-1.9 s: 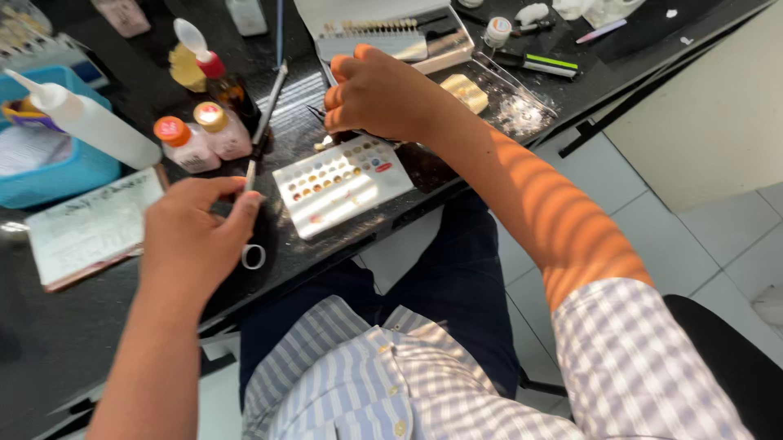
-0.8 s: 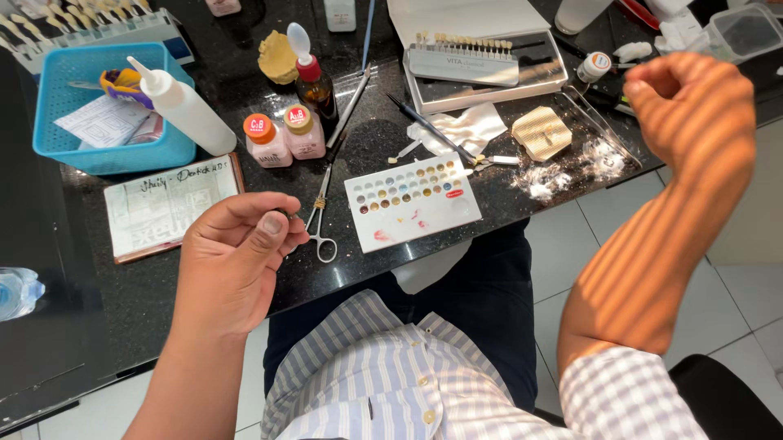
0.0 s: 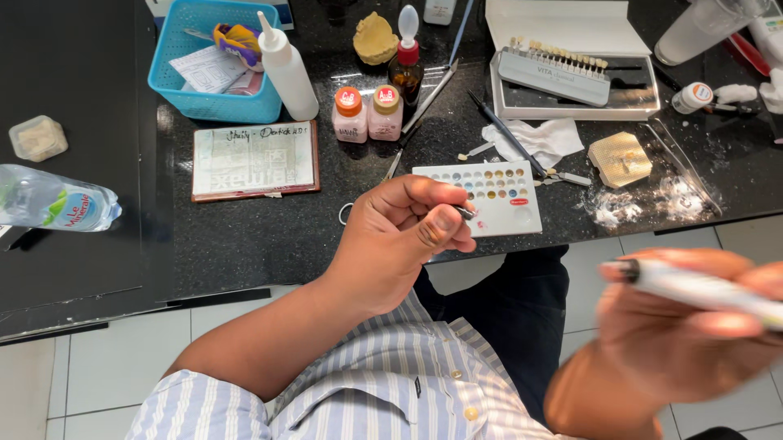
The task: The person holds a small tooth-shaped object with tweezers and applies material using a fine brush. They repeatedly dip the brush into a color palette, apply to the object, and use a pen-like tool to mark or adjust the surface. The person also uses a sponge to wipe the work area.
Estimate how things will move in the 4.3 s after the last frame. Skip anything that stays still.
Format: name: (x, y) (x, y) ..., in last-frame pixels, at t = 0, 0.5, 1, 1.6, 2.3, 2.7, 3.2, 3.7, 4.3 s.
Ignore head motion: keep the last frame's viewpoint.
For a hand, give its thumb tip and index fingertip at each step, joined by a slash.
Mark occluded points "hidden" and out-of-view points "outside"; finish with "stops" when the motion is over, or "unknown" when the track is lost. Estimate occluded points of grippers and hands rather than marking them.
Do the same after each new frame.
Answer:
firing paste syringe with white and green label: (710, 293) (600, 290) (584, 284) (542, 308) outside outside (428, 425) (549, 172) (494, 126)
small black syringe cap: (464, 211) (489, 254) hidden hidden hidden hidden hidden hidden hidden
left hand: (444, 215)/(456, 203) (470, 263)/(481, 242) (485, 283)/(488, 271) (447, 263)/(455, 254) (399, 398)/(396, 388) (363, 411)/(366, 396) (375, 404)/(380, 396) (383, 291)/(402, 243) (352, 218)/(351, 193)
right hand: (716, 322)/(716, 298) (593, 294)/(632, 266) (598, 293)/(590, 264) (536, 327)/(570, 303) outside outside (445, 433)/outside (562, 204)/(571, 205) (661, 202)/(691, 176)

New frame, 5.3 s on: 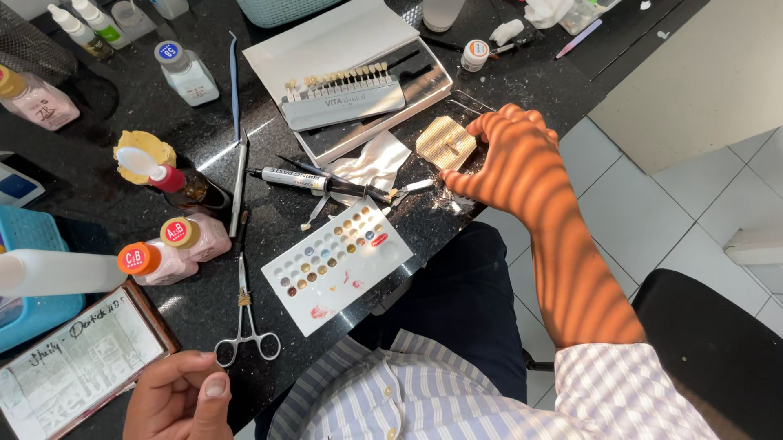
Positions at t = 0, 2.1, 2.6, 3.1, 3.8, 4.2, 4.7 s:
beige honeycomb firing tray: (445, 143) hidden hidden outside hidden hidden hidden

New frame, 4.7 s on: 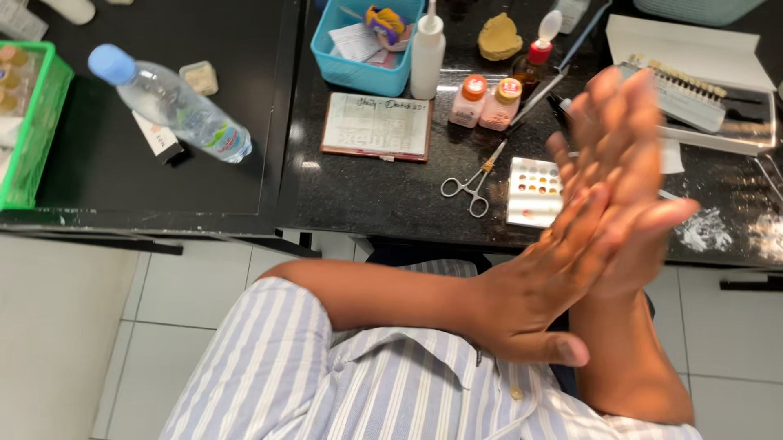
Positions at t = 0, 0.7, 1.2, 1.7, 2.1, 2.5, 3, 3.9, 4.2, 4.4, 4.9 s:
yellow dental cast: (499, 38) (499, 38) (499, 38) (502, 39) outside (512, 32) outside outside (500, 157) (489, 175) (360, 39)
left hand: (563, 321)/(588, 207) (518, 425)/(629, 401) (493, 309)/(552, 254) (448, 215)/(475, 223) (443, 204)/(465, 214) (443, 204)/(466, 213) (449, 215)/(471, 222) (453, 199)/(462, 190) (476, 186)/(477, 137) (462, 188)/(474, 161) (346, 21)/(339, 16)
right hand: (645, 245)/(617, 123) outside/(697, 165) (677, 6)/(653, 21) (511, 42)/(511, 22) (520, 2)/outside (513, 29)/(517, 9) outside outside (523, 163)/(537, 144) (511, 197)/(534, 167) (612, 349)/(608, 323)

